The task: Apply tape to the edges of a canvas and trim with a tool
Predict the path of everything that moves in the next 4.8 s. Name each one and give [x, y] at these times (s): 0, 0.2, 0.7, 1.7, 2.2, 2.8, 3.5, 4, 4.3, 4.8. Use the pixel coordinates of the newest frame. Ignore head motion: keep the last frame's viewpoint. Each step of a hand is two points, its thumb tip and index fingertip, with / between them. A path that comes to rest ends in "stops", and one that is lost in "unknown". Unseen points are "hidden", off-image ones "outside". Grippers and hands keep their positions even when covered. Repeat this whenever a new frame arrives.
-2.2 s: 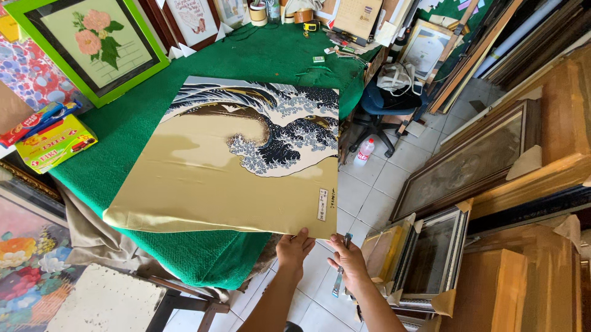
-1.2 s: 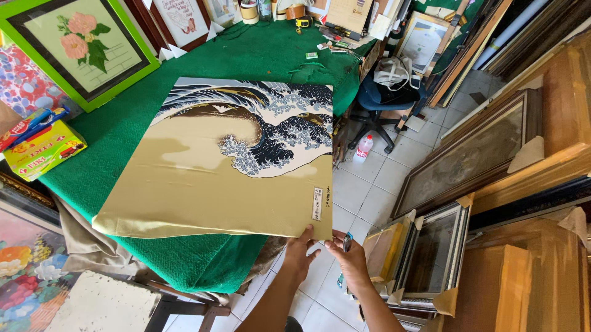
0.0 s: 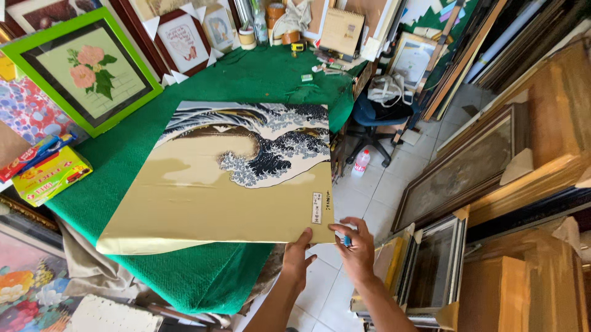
Great Wave print canvas board: [235, 168] [232, 148] [190, 55] [207, 0] outside [203, 4] [204, 22] [227, 98] [253, 137] [251, 154]
metal stapler with blue tips: [346, 241] [351, 201] [366, 54] [347, 2] outside outside [351, 47] [371, 142] [329, 201] [297, 258]
left hand: [309, 228]/[313, 229] [321, 221]/[318, 234] [333, 34]/[323, 39] outside outside outside outside [238, 95]/[224, 97] [199, 186]/[195, 186] [241, 268]/[247, 272]
right hand: [335, 234]/[332, 224] [340, 203]/[337, 192] [340, 46]/[345, 43] outside outside outside [356, 2]/[344, 29] [362, 112]/[358, 124] [313, 181]/[326, 181] [289, 214]/[288, 219]

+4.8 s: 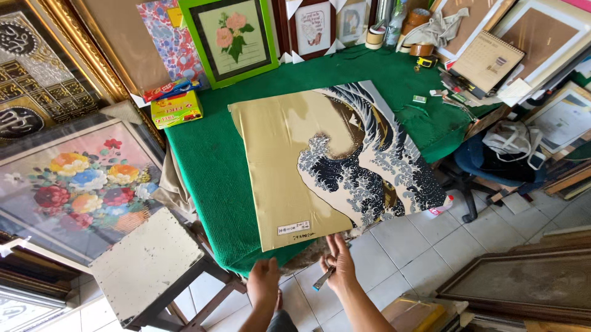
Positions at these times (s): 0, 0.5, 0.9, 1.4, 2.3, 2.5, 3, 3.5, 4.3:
metal stapler with blue tips: [325, 277] [335, 261] [342, 257] [344, 258] [324, 245] [315, 244] [320, 239] [339, 231] [342, 230]
left hand: [274, 257]/[277, 263] [290, 259]/[279, 228] [322, 252]/[315, 216] [300, 248]/[284, 218] [293, 262]/[281, 220] [294, 260]/[280, 220] [281, 255]/[279, 220] [321, 234]/[301, 210] [274, 247]/[281, 223]
right hand: [336, 233]/[333, 235] [342, 227]/[342, 233] [347, 223]/[349, 230] [347, 226]/[349, 232] [336, 247]/[323, 220] [331, 248]/[320, 218] [330, 243]/[322, 214] [346, 238]/[340, 210] [343, 238]/[342, 209]

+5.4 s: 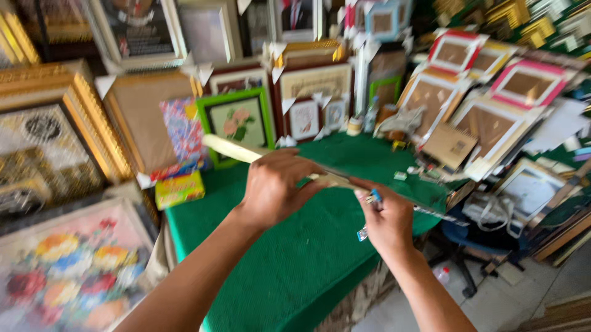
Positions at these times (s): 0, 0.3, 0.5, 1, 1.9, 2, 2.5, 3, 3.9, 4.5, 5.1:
Great Wave print canvas board: [328, 177] [322, 147] [330, 143] [323, 143] [328, 139] [327, 138] [326, 137] [323, 131] [323, 132] [324, 131] [344, 131]
metal stapler with blue tips: [371, 210] [429, 178] [465, 172] [478, 87] [476, 83] [474, 83] [472, 86] [489, 109] [474, 93] [470, 126] [466, 177]
left hand: [329, 185]/[322, 176] [438, 117]/[435, 102] [464, 130]/[464, 114] [466, 119]/[465, 76] [447, 103]/[452, 94] [448, 103]/[452, 94] [457, 93]/[458, 91] [456, 86]/[460, 84] [457, 84]/[466, 82] [455, 86]/[465, 81] [464, 108]/[469, 106]
right hand: [360, 195]/[356, 184] [425, 148]/[423, 166] [451, 155]/[455, 169] [469, 100]/[484, 101] [470, 97]/[475, 90] [469, 96]/[474, 89] [468, 100]/[476, 88] [502, 81]/[497, 78] [463, 99]/[472, 108] [481, 96]/[482, 101] [472, 149]/[466, 145]

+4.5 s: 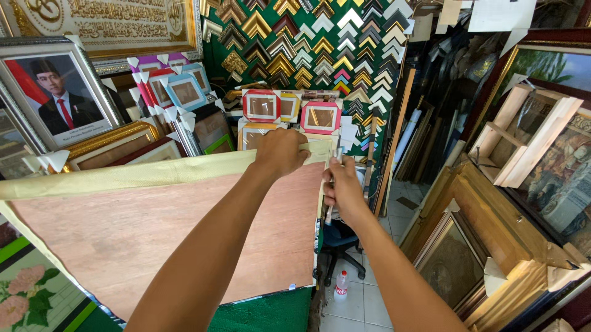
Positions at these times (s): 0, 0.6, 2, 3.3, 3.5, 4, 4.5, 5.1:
Great Wave print canvas board: [185, 232] [212, 224] [230, 308] stops
metal stapler with blue tips: [334, 184] [356, 230] outside [278, 215] [275, 214] [278, 223] [278, 228] [278, 242]
left hand: [305, 154]/[308, 146] [333, 181]/[334, 177] outside [283, 212]/[278, 208] [280, 214]/[275, 209] [280, 225]/[277, 224] [280, 220]/[278, 223] [280, 233]/[279, 236]
right hand: [331, 159]/[330, 160] [347, 205]/[339, 201] outside [280, 207]/[279, 207] [269, 208]/[267, 210] [271, 218]/[273, 224] [280, 219]/[273, 224] [272, 236]/[269, 244]

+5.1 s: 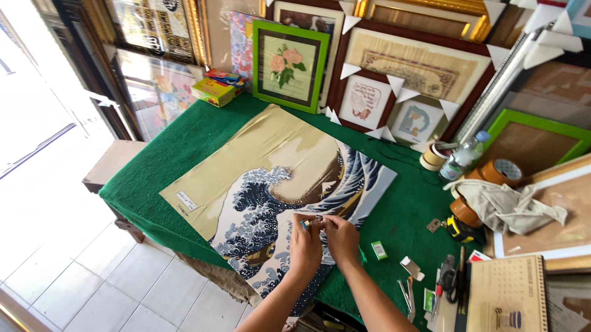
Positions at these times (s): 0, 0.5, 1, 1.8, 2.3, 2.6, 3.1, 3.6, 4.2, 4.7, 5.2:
metal stapler with blue tips: [311, 224] [308, 217] [334, 213] [380, 242] [335, 218] [349, 235] [365, 262] [318, 256] [261, 241] [255, 240] [278, 238]
small green staple box: [379, 250] [379, 250] [379, 250] [377, 249] [377, 249] [396, 255] stops
small green staple box: [428, 300] [428, 300] [428, 300] [428, 300] [428, 300] [409, 289] [377, 270] [344, 252] [284, 241] [279, 247] [297, 246]
left hand: [313, 221]/[313, 221] [308, 214]/[307, 214] [335, 214]/[336, 209] [386, 250]/[380, 246] [340, 225]/[340, 227] [349, 235]/[351, 243] [368, 262]/[367, 271] [340, 260]/[335, 258] [284, 244]/[276, 242] [275, 243]/[271, 240] [295, 235]/[298, 243]
right hand: [326, 219]/[321, 218] [319, 213]/[315, 211] [345, 212]/[341, 213] [401, 249]/[398, 239] [375, 252]/[380, 244] [402, 253]/[409, 251] [426, 289]/[421, 289] [350, 257]/[349, 244] [284, 244]/[291, 240] [276, 250]/[289, 241] [298, 244]/[308, 242]

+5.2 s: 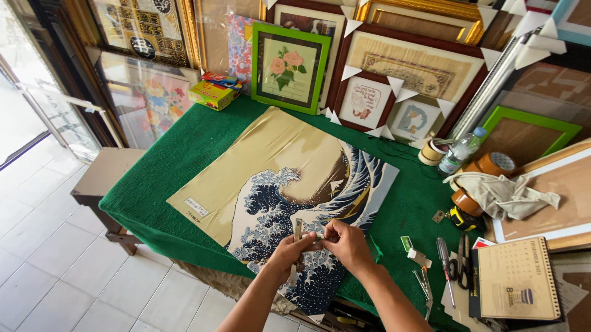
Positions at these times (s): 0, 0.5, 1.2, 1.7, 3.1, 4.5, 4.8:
metal stapler with blue tips: [297, 236] [320, 219] [365, 243] [284, 246] [253, 201] [357, 207] [350, 209]
small green staple box: [316, 243] [337, 222] [407, 249] [431, 250] stops
strip of staples: hidden hidden hidden [332, 216] [322, 179] hidden hidden
left hand: [314, 232]/[316, 240] [343, 229]/[339, 217] [378, 240]/[378, 240] [282, 231]/[287, 227] [259, 204]/[259, 204] [343, 224]/[348, 212] [341, 225]/[346, 213]
right hand: [317, 241]/[328, 238] [361, 229]/[359, 225] [415, 247]/[419, 239] [336, 220]/[335, 211] [321, 181]/[325, 182] [356, 221]/[357, 206] [357, 224]/[355, 213]

